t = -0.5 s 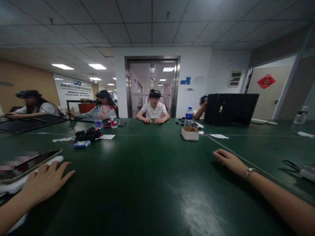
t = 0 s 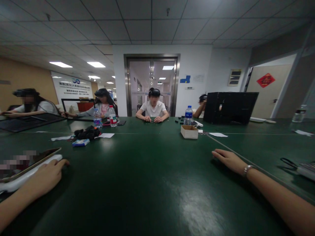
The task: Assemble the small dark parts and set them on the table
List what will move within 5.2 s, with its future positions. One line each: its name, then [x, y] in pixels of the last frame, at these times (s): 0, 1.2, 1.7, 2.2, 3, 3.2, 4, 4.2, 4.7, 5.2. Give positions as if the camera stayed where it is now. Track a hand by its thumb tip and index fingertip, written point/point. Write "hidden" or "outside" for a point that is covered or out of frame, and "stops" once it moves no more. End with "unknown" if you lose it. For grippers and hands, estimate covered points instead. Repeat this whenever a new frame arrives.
small black socket piece: hidden hidden hidden hidden [168, 153] [152, 146] [152, 143] stops
black brush with silver band: hidden hidden [228, 149] [223, 156] [227, 158] stops
left hand: [63, 169]/[71, 166] [151, 142]/[153, 143] [148, 141]/[151, 143] [148, 142]/[151, 142] [149, 142]/[151, 144] [146, 140]/[149, 140] [148, 140]/[147, 139] [150, 141]/[148, 140] stops

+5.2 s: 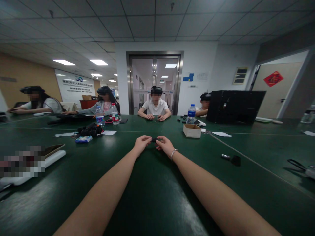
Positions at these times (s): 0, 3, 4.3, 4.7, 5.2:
left hand: [152, 139]/[151, 139] [164, 141]/[166, 137] [154, 138]/[152, 140] [153, 138]/[151, 143] [154, 141]/[152, 141]

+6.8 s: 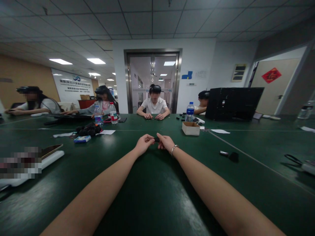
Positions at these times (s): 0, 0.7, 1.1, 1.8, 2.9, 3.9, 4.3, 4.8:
right hand: [157, 134]/[159, 142] [157, 137]/[159, 142] [156, 138]/[158, 142] [155, 141]/[157, 140] stops

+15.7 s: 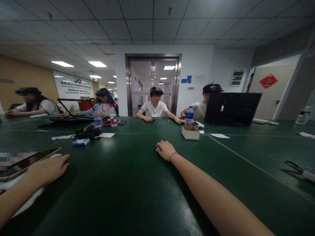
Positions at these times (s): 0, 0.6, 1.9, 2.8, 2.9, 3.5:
left hand: [69, 162]/[69, 161] [97, 150]/[95, 144] [156, 148]/[157, 145] [155, 145]/[155, 144] stops
right hand: [157, 149]/[157, 148] [156, 150]/[159, 147] [159, 150]/[157, 146] [159, 144]/[158, 142] stops

